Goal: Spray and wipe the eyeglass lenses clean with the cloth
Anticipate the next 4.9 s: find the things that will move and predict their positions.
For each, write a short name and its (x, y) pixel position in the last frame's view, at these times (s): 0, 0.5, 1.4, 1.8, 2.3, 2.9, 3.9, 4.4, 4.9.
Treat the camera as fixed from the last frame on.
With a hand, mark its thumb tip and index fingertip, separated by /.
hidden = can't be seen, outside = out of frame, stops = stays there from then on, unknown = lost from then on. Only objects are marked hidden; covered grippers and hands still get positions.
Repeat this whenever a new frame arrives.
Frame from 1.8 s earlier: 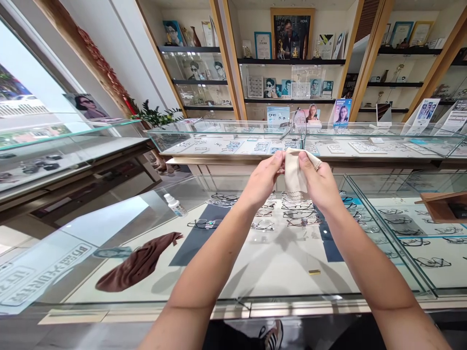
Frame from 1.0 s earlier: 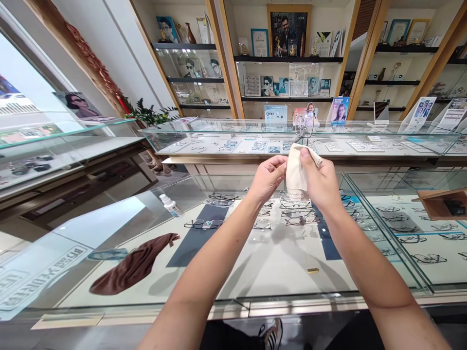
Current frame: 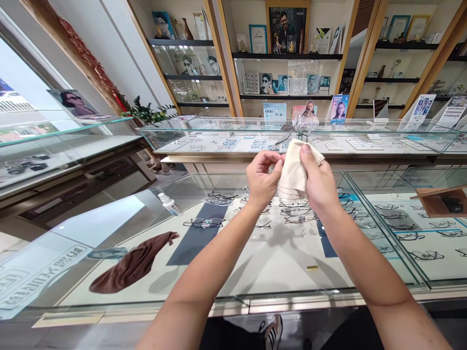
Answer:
cream cleaning cloth: (293, 169) (296, 169) (299, 168) (303, 166) (300, 156) (293, 170) (274, 160) (272, 160) (270, 162)
thin metal-framed eyeglasses: (298, 137) (299, 135) (298, 136) (299, 136) (298, 140) (282, 138) (292, 154) (286, 157) (287, 160)
left hand: (290, 158)/(281, 160) (291, 160)/(281, 163) (285, 157)/(278, 163) (283, 157)/(277, 163) (295, 158)/(288, 162) (291, 161)/(289, 159) (269, 138)/(276, 149) (269, 138)/(274, 151) (265, 138)/(273, 147)
right hand: (301, 141)/(284, 152) (300, 139)/(284, 152) (302, 139)/(287, 152) (305, 137)/(291, 149) (296, 147)/(294, 166) (318, 135)/(312, 152) (295, 152)/(296, 162) (285, 163)/(290, 173) (290, 161)/(294, 168)

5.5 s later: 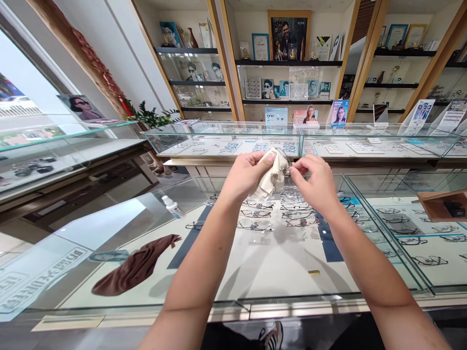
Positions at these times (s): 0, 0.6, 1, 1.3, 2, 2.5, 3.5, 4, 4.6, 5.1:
cream cleaning cloth: (271, 173) (274, 172) (275, 169) (279, 168) (282, 169) (277, 169) (280, 174) (282, 169) (270, 171) (283, 166)
thin metal-framed eyeglasses: (286, 169) (286, 166) (284, 163) (287, 172) (293, 163) (290, 168) (292, 173) (293, 169) stops
left hand: (279, 153)/(279, 164) (291, 169)/(285, 162) (291, 170)/(283, 162) (293, 157)/(285, 161) (296, 166)/(289, 164) (279, 145)/(278, 159) (287, 155)/(281, 160) (292, 167)/(284, 159) (265, 141)/(276, 156) (271, 150)/(279, 157)
right hand: (291, 168)/(294, 177) (287, 176)/(292, 183) (287, 176)/(292, 183) (284, 175)/(290, 186) (303, 150)/(313, 167) (295, 169)/(295, 174) (277, 181)/(283, 183) (287, 171)/(291, 177) (295, 162)/(298, 169) (292, 165)/(294, 170)

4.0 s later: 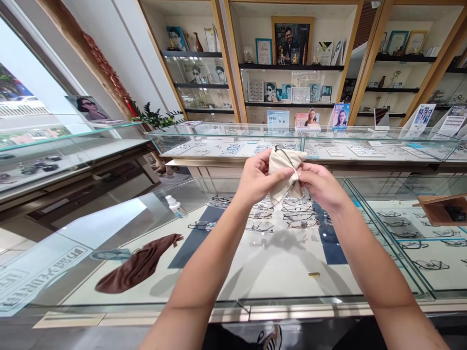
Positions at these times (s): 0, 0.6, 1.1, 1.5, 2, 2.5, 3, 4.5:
cream cleaning cloth: (285, 171) (273, 173) (285, 168) (281, 165) (290, 202) (309, 260) stops
thin metal-framed eyeglasses: (295, 171) (296, 169) (297, 169) (291, 166) (326, 176) (326, 166) (313, 181) (303, 163)
left hand: (294, 170)/(286, 161) (268, 144)/(278, 158) (273, 152)/(281, 160) (270, 155)/(280, 156) (293, 180)/(291, 191) (327, 243)/(319, 243) (305, 195)/(298, 156) (319, 177)/(311, 180)
right hand: (289, 174)/(293, 179) (297, 165)/(300, 171) (294, 167)/(295, 172) (292, 178)/(285, 177) (312, 168)/(316, 176) (308, 172)/(318, 178) (313, 184)/(320, 190) (307, 177)/(307, 160)

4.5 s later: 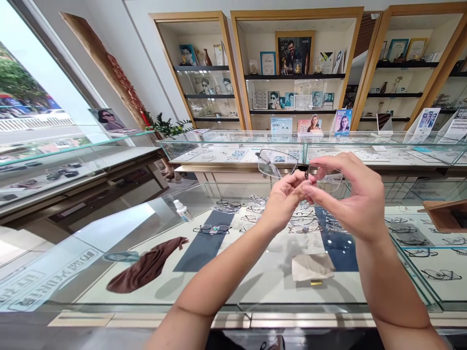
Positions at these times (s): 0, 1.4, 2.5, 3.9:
thin metal-framed eyeglasses: (302, 168) (290, 181) (288, 175) (289, 183)
left hand: (317, 182)/(311, 185) (304, 183)/(298, 182) (297, 174)/(295, 174) (300, 181)/(300, 177)
right hand: (306, 182)/(305, 166) (293, 200)/(295, 176) (292, 191)/(294, 170) (297, 194)/(289, 178)

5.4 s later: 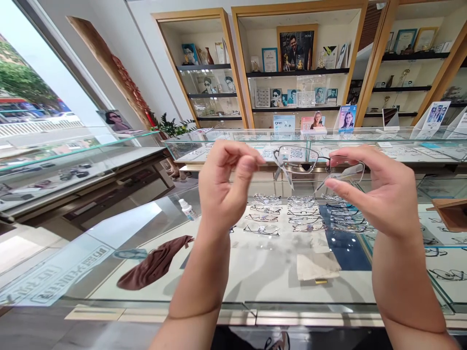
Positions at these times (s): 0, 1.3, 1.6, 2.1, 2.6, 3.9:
thin metal-framed eyeglasses: (320, 163) (299, 151) (292, 154) (295, 151) (297, 147) (298, 151)
left hand: (258, 162)/(255, 161) (281, 161)/(265, 144) (283, 164)/(265, 145) (282, 162)/(263, 138) (281, 159)/(262, 132) (282, 166)/(263, 131)
right hand: (326, 178)/(326, 159) (328, 164)/(334, 142) (328, 156)/(324, 147) (337, 150)/(328, 146) (340, 150)/(332, 140) (339, 148)/(330, 146)

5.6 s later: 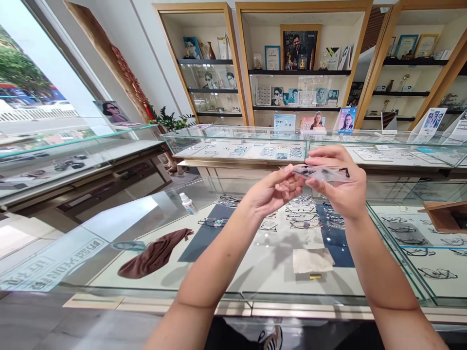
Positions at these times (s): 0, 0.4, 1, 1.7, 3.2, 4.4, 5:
thin metal-framed eyeglasses: (320, 173) (293, 172) (226, 201) (234, 197) (244, 186) (231, 198) (231, 178)
left hand: (296, 164)/(299, 172) (238, 210)/(236, 213) (203, 229)/(201, 234) (203, 228)/(205, 232) (199, 228)/(198, 231) (202, 230)/(199, 234) (203, 229)/(200, 232)
right hand: (304, 180)/(304, 163) (283, 188)/(290, 189) (231, 208)/(234, 205) (238, 198)/(241, 199) (247, 183)/(249, 184) (239, 193)/(240, 199) (237, 180)/(235, 182)

